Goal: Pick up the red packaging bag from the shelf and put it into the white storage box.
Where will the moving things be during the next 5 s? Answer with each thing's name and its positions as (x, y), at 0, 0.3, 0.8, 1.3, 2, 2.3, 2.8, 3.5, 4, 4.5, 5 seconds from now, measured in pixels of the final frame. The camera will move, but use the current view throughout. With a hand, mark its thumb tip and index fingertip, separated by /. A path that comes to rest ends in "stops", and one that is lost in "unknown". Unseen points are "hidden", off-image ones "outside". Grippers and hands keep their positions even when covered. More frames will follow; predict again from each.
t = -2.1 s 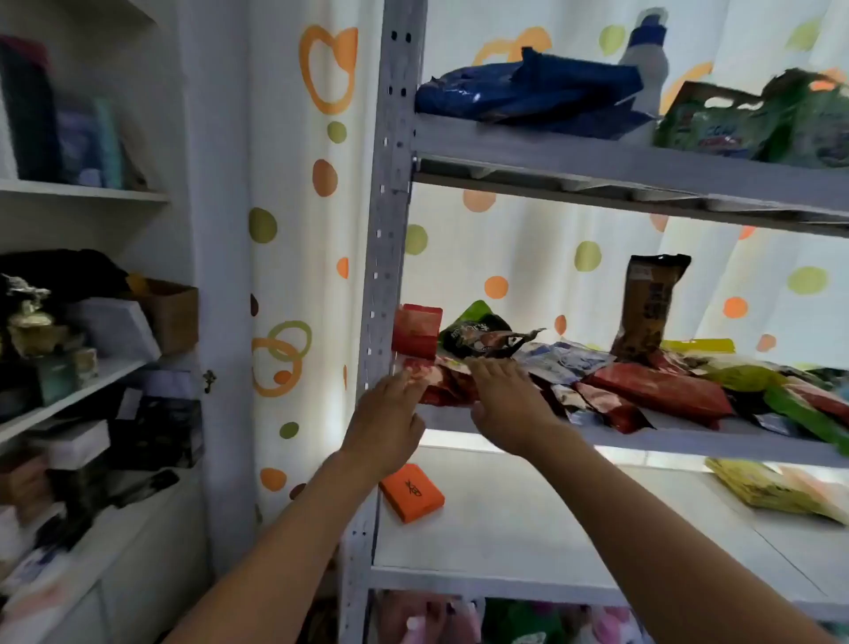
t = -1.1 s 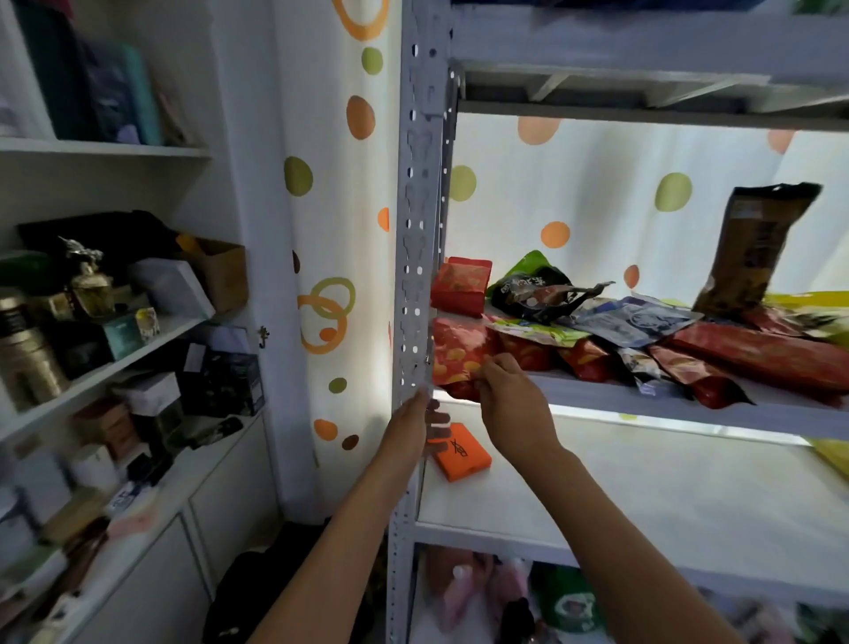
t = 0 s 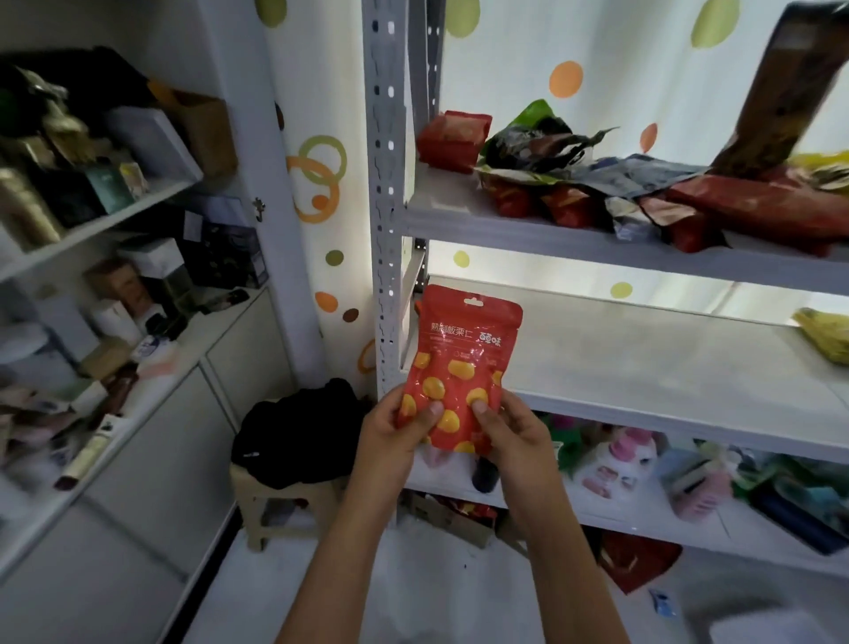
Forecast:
red snack pouch: (460, 369) (481, 409) (463, 395) (486, 389) (490, 394) (471, 386) (461, 289) (452, 216) (451, 189) stops
light green snack packet: (517, 175) (517, 175) (517, 175) (517, 175) (517, 175) (517, 175) (517, 175) (517, 175) (510, 181) (563, 137) (684, 73)
left hand: (443, 401)/(433, 380) (454, 431)/(444, 413) (467, 423)/(470, 418) (463, 415)/(474, 416) (517, 427)/(483, 391) (483, 414)/(486, 397) (440, 296)/(462, 311) (447, 217)/(439, 210) (441, 184)/(441, 192) (521, 189)/(523, 169) (534, 211)/(533, 179)
right hand: (475, 400)/(473, 384) (492, 437)/(485, 420) (483, 430)/(485, 408) (513, 416)/(524, 402) (536, 413)/(517, 396) (512, 439)/(491, 403) (489, 349)/(489, 291) (484, 228)/(477, 204) (531, 186)/(523, 155) (611, 110)/(594, 120) (722, 87)/(713, 73)

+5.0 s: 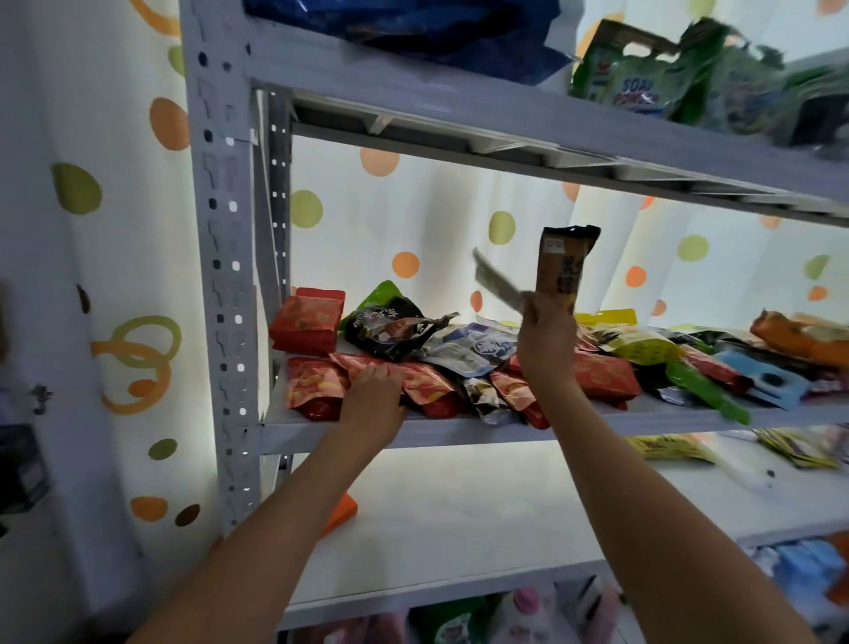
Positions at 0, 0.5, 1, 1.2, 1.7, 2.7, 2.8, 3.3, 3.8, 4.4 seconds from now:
red snack pouch: (358, 368) (367, 378) (371, 415) (368, 440) (362, 550) (354, 585) (345, 585) (325, 583) (349, 579) (356, 574)
light green snack packet: (500, 283) (486, 358) stops
left hand: (405, 404)/(399, 371) (385, 403)/(403, 392) (367, 468)/(390, 428) (365, 502)/(385, 458) outside/(374, 590) outside/(344, 588) outside/(340, 596) (300, 641)/(302, 607) (310, 639)/(313, 606) outside/(347, 588)
right hand: (534, 308)/(524, 295) (432, 396)/(431, 389) (430, 440)/(422, 440) (415, 464)/(404, 466) (390, 594)/(379, 582) (358, 638)/(367, 608) (355, 628)/(352, 612) outside/(354, 600) outside/(374, 594) (396, 615)/(371, 603)

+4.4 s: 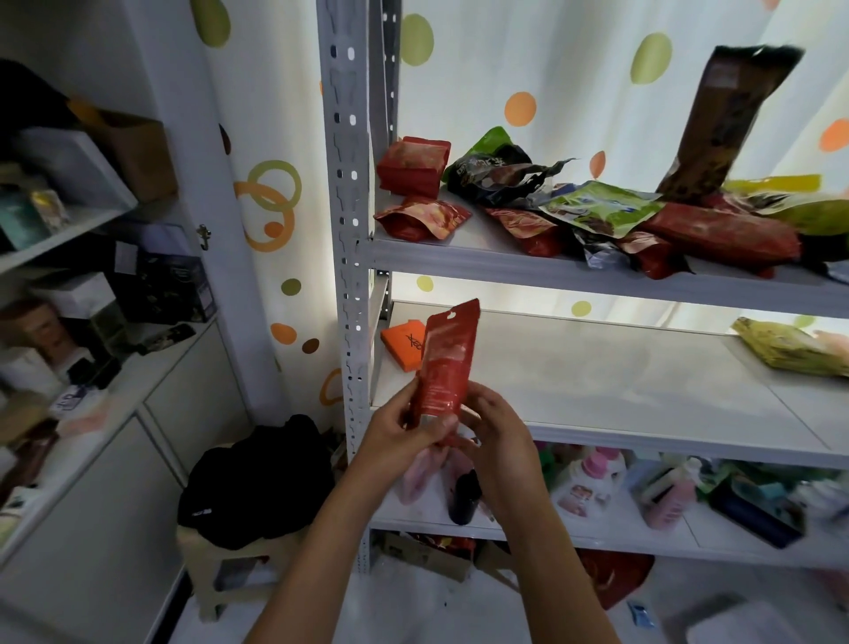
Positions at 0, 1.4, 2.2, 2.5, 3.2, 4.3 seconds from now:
red snack pouch: (444, 368) (462, 239) (472, 226) stops
red snack pouch: (527, 230) (527, 230) (527, 230) (518, 224) (522, 228) (585, 322)
left hand: (456, 412)/(438, 370) (465, 236)/(462, 210) (461, 233)/(466, 202) (486, 254)/(504, 230) (501, 253)/(492, 205) (631, 362)/(594, 353)
right hand: (477, 399)/(457, 387) (489, 257)/(474, 236) (532, 248)/(518, 220) (535, 221)/(527, 217) (559, 222)/(544, 224) (635, 392)/(627, 373)

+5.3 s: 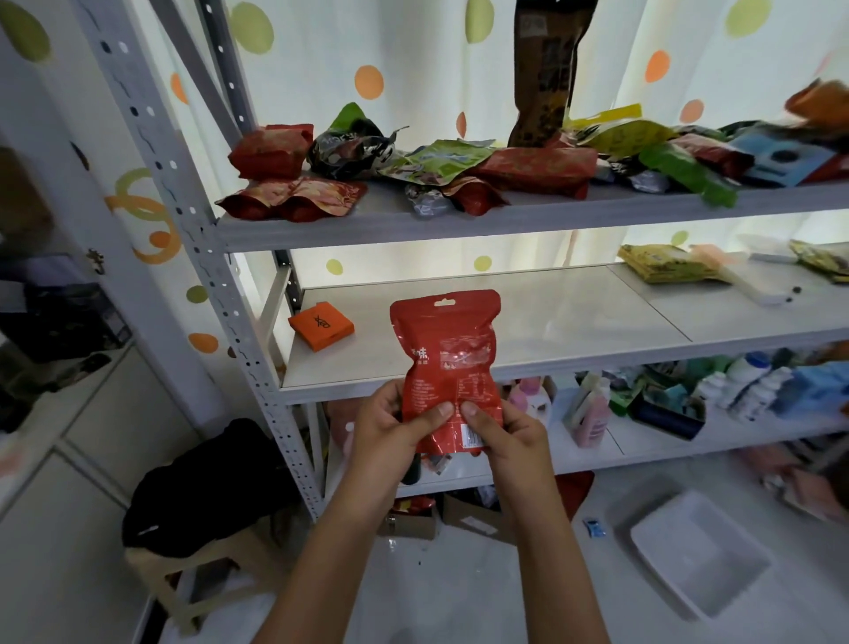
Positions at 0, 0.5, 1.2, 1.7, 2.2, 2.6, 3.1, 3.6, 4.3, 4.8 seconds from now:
red snack pouch: (447, 370) (430, 361) (311, 433) (273, 411) (321, 374) (347, 311) (353, 179) (375, 196) (370, 181) (370, 191)
dark brown and white chestnut packet: (427, 200) (427, 200) (427, 200) (427, 200) (427, 200) (427, 200) (427, 200) (427, 200) (424, 190) (409, 137)
left hand: (458, 408)/(437, 387) (434, 395)/(421, 377) (293, 469)/(290, 439) (244, 436)/(222, 420) (303, 400)/(312, 388) (339, 330)/(353, 322) (335, 163)/(339, 168) (385, 185)/(363, 180) (385, 197)/(395, 186) (383, 185)/(389, 169)
right hand: (465, 404)/(459, 405) (457, 391)/(446, 392) (333, 454)/(333, 438) (295, 429)/(300, 417) (340, 384)/(317, 385) (373, 380)/(362, 321) (391, 223)/(377, 190) (406, 226)/(381, 196) (449, 201)/(442, 198) (454, 131)/(447, 123)

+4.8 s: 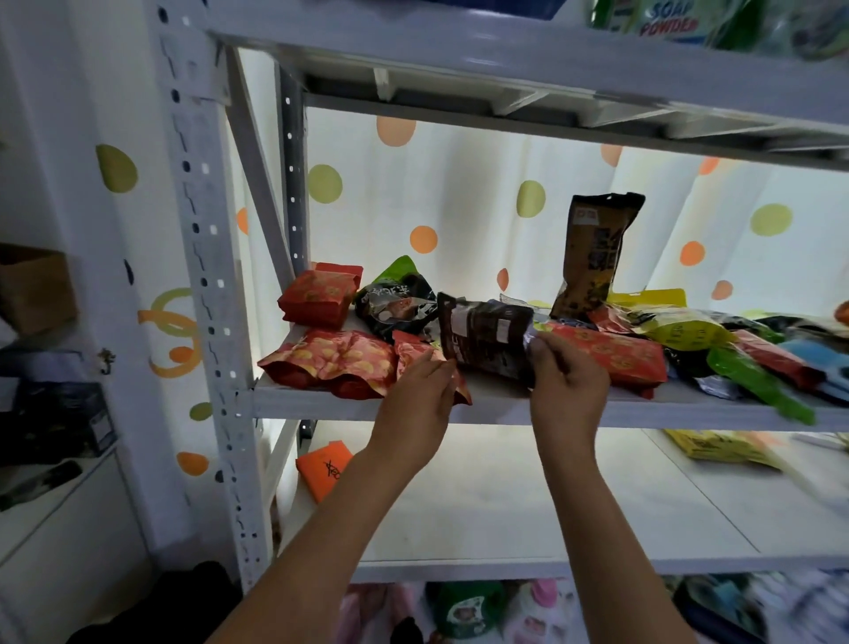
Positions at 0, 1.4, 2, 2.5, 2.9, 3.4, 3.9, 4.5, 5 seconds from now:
dark brown and white chestnut packet: (486, 337) (386, 494) (410, 503) (418, 507) (408, 514) (432, 528) (455, 502) (492, 417) (493, 389)
left hand: (449, 379)/(454, 357) (368, 532)/(373, 511) (395, 541)/(400, 525) (394, 532)/(407, 509) (398, 541)/(423, 539) (377, 547)/(408, 565) (415, 525)/(407, 502) (486, 422)/(484, 398) (454, 419)/(464, 409)
right hand: (539, 343)/(530, 332) (401, 545)/(393, 552) (429, 547)/(420, 549) (448, 544)/(416, 531) (430, 569)/(444, 528) (467, 579)/(472, 538) (496, 549)/(499, 510) (527, 425)/(505, 422) (586, 392)/(570, 371)

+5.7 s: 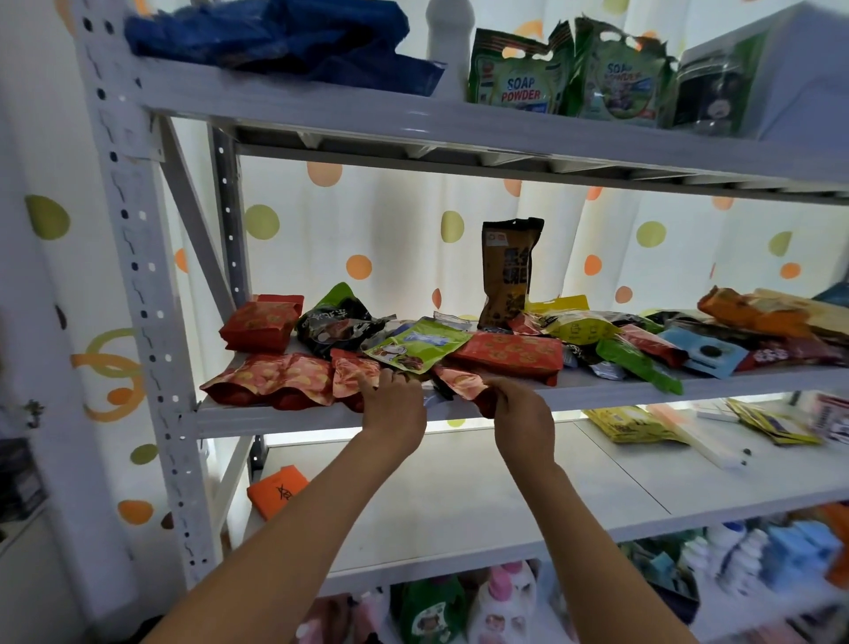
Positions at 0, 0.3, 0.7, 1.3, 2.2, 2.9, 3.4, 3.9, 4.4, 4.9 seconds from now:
red snack pouch: (466, 386) (486, 393) (489, 418) (413, 514) (393, 524) (385, 514) (397, 511) (452, 479) (505, 405) (494, 375)
left hand: (412, 400)/(412, 389) (432, 411)/(433, 396) (496, 449)/(495, 459) (417, 531)/(407, 515) (390, 541)/(381, 526) (399, 570)/(387, 544) (404, 570)/(393, 545) (427, 507)/(420, 482) (480, 428)/(495, 415) (466, 375)/(480, 360)
right hand: (500, 398)/(484, 381) (539, 412)/(524, 396) (529, 478)/(522, 461) (464, 522)/(445, 523) (411, 538)/(404, 538) (408, 553)/(399, 557) (411, 558)/(404, 550) (458, 523)/(453, 519) (500, 457)/(513, 414) (505, 399)/(496, 367)

